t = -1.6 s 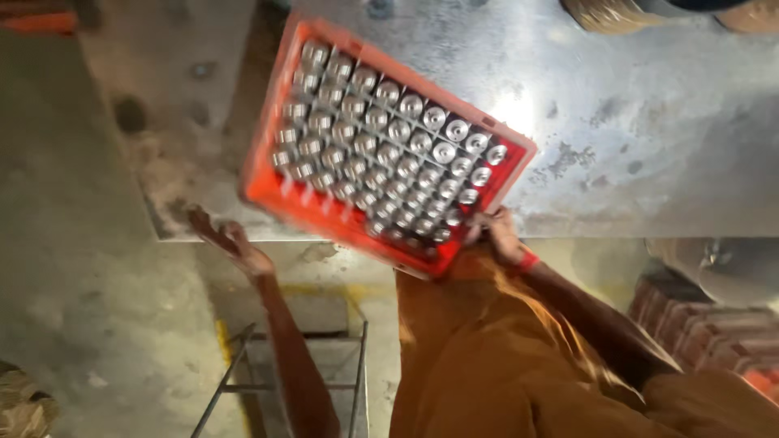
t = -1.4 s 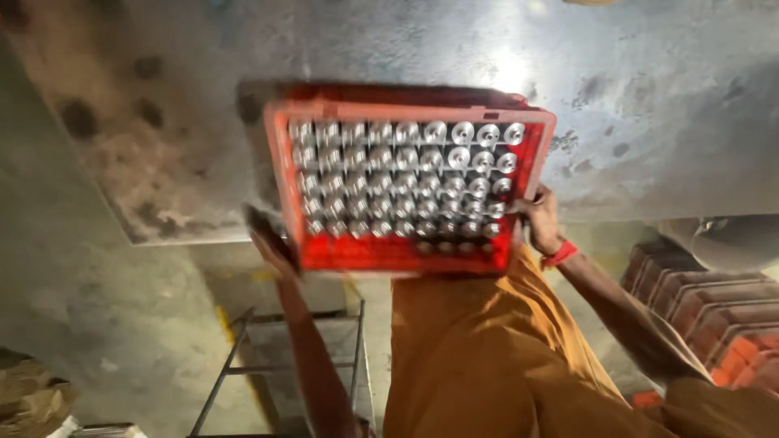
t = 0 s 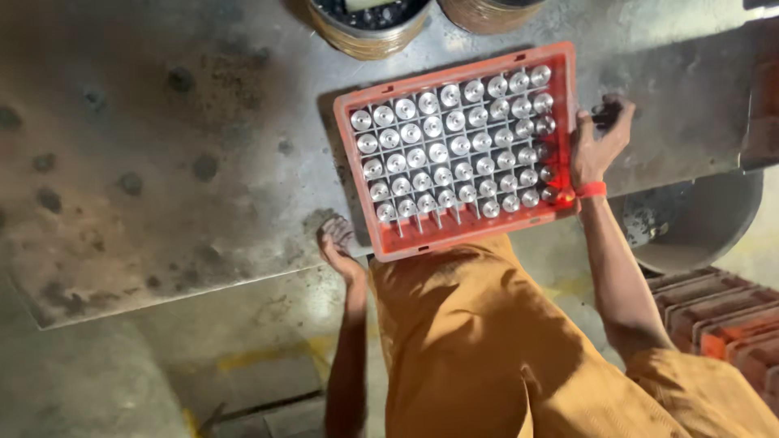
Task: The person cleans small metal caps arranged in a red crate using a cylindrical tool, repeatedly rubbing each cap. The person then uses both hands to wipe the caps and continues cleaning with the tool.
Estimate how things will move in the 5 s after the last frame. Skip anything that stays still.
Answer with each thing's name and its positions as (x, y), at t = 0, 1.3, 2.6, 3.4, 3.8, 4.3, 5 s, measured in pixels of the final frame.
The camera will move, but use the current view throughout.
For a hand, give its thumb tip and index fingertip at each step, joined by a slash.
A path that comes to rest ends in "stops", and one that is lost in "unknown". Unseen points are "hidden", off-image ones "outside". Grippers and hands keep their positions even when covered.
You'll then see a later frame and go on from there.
handful of small black parts: hidden hidden outside outside outside (411, 147) (385, 212)
left hand: (326, 233)/(332, 216) (358, 163)/(352, 168) (364, 143)/(343, 146) (360, 133)/(334, 134) (346, 142)/(330, 141) (383, 169)/(396, 155) (366, 201)/(374, 191)
right hand: (584, 114)/(604, 101) outside outside outside outside (406, 104)/(409, 120) (401, 158)/(391, 159)

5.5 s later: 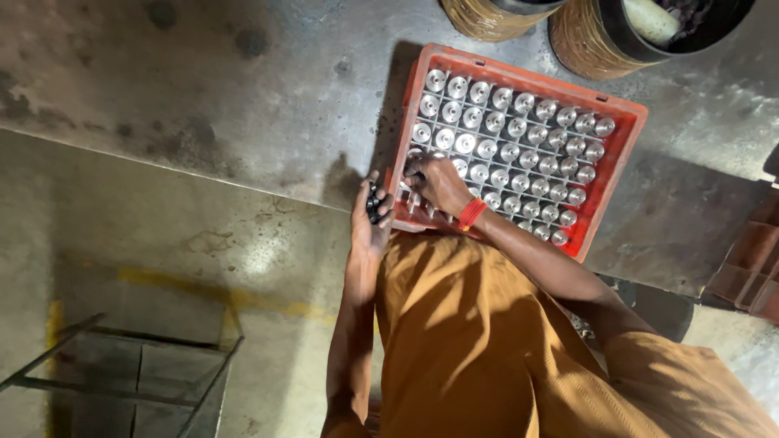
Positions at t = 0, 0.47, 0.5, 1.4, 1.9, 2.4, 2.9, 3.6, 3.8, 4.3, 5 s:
handful of small black parts: (375, 204) (404, 204) (401, 205) (399, 194) (372, 199) (370, 259) (375, 271) (388, 225) (391, 209) (381, 195) (402, 190)
left hand: (365, 183)/(377, 171) (396, 174)/(403, 166) (390, 175)/(399, 169) (391, 170)/(402, 170) (356, 184)/(372, 181) (350, 250)/(359, 243) (356, 265)/(362, 256) (373, 206)/(385, 202) (377, 190)/(392, 182) (369, 178)/(385, 167) (395, 164)/(404, 154)
right hand: (410, 180)/(407, 173) (422, 171)/(420, 163) (423, 168)/(423, 158) (432, 149)/(430, 137) (432, 153)/(429, 139) (454, 207)/(454, 204) (452, 190)/(457, 190) (458, 150)/(462, 147) (453, 131)/(451, 121) (435, 117)/(434, 105) (426, 147)/(425, 126)

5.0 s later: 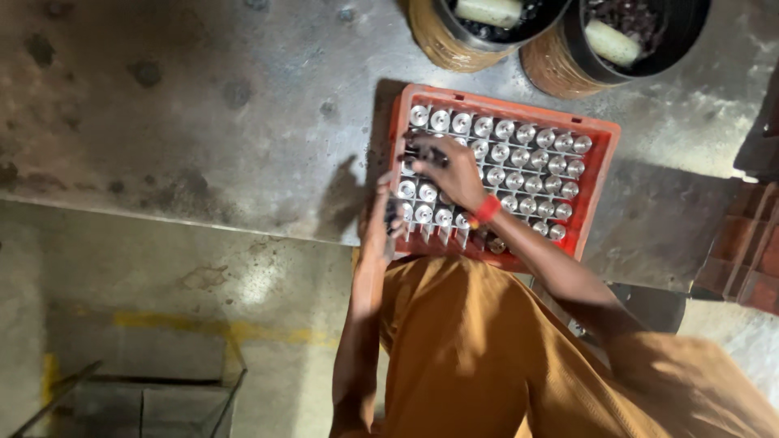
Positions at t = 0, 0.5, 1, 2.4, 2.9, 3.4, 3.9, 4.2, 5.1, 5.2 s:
handful of small black parts: (393, 214) (378, 213) (406, 231) hidden hidden (423, 264) (401, 258) (408, 272) (380, 326) (375, 325)
left hand: (385, 191)/(392, 179) (370, 193)/(382, 192) (403, 209)/(406, 208) (335, 297)/(338, 300) (367, 310)/(365, 309) (432, 243)/(435, 247) (389, 236)/(402, 243) (392, 250)/(405, 264) (368, 307)/(379, 308) (365, 306)/(376, 307)
right hand: (413, 172)/(410, 152) (423, 125)/(420, 112) (423, 197)/(417, 182) (451, 234)/(441, 214) (448, 233)/(445, 209) (448, 259)/(443, 251) (490, 220)/(483, 219) (479, 247)/(474, 240) (459, 268)/(459, 254) (459, 266)/(459, 253)

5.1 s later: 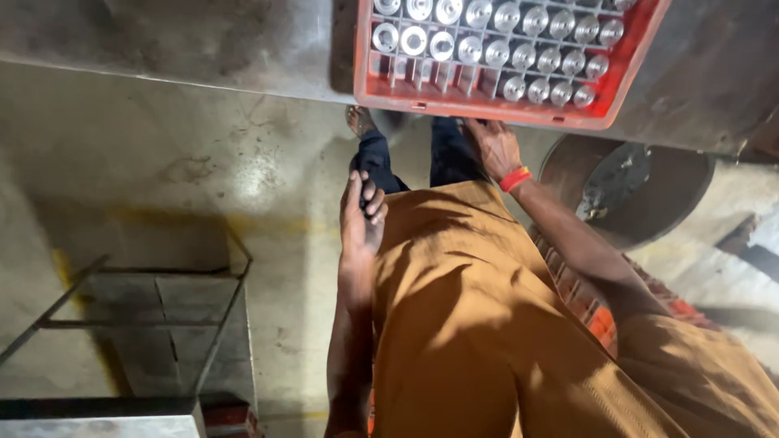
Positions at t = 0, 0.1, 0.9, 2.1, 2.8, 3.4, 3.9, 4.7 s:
handful of small black parts: (366, 198) (361, 197) (355, 182) (411, 116) (460, 100) (443, 96) (470, 109) (477, 117)
left hand: (351, 177)/(364, 179) (348, 176)/(361, 178) (342, 163)/(354, 156) (406, 93)/(422, 92) (475, 86)/(478, 75) (442, 59)/(449, 73) (477, 82)/(476, 82) (493, 95)/(498, 88)
right hand: (462, 133)/(461, 116) (461, 131)/(462, 115) (486, 114)/(488, 96) (482, 82)/(485, 65) (471, 106)/(474, 86) (490, 74)/(492, 63) (492, 92)/(485, 80) (501, 114)/(500, 82)

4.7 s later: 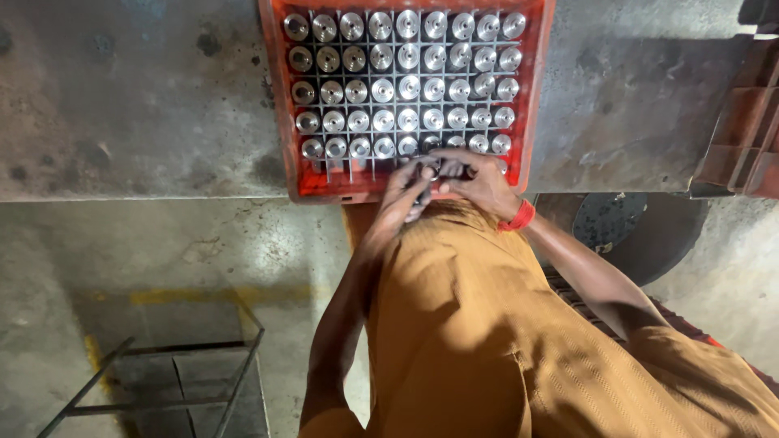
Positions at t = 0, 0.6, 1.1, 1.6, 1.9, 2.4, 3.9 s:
left hand: (430, 173)/(437, 165) (404, 160)/(420, 168) (430, 162)/(436, 155) (400, 171)/(413, 170) (392, 165)/(412, 174) (439, 168)/(447, 161) (417, 167)/(429, 163)
right hand: (441, 188)/(436, 161) (450, 157)/(457, 148) (448, 177)/(447, 149) (456, 181)/(451, 169) (447, 179)/(444, 168) (449, 186)/(446, 163) (473, 181)/(469, 171)

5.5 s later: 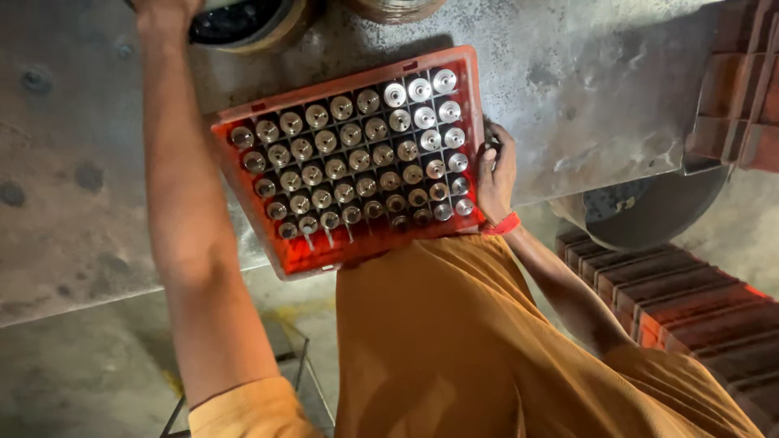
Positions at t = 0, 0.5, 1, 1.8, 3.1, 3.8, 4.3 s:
handful of small black parts: hidden hidden hidden (401, 215) (321, 233) (337, 217) (318, 219)
right hand: (488, 147)/(492, 126) (488, 146)/(490, 130) (485, 132)/(486, 117) (456, 200)/(454, 187) (340, 182)/(330, 166) (339, 203)/(331, 191) (327, 154)/(319, 145)

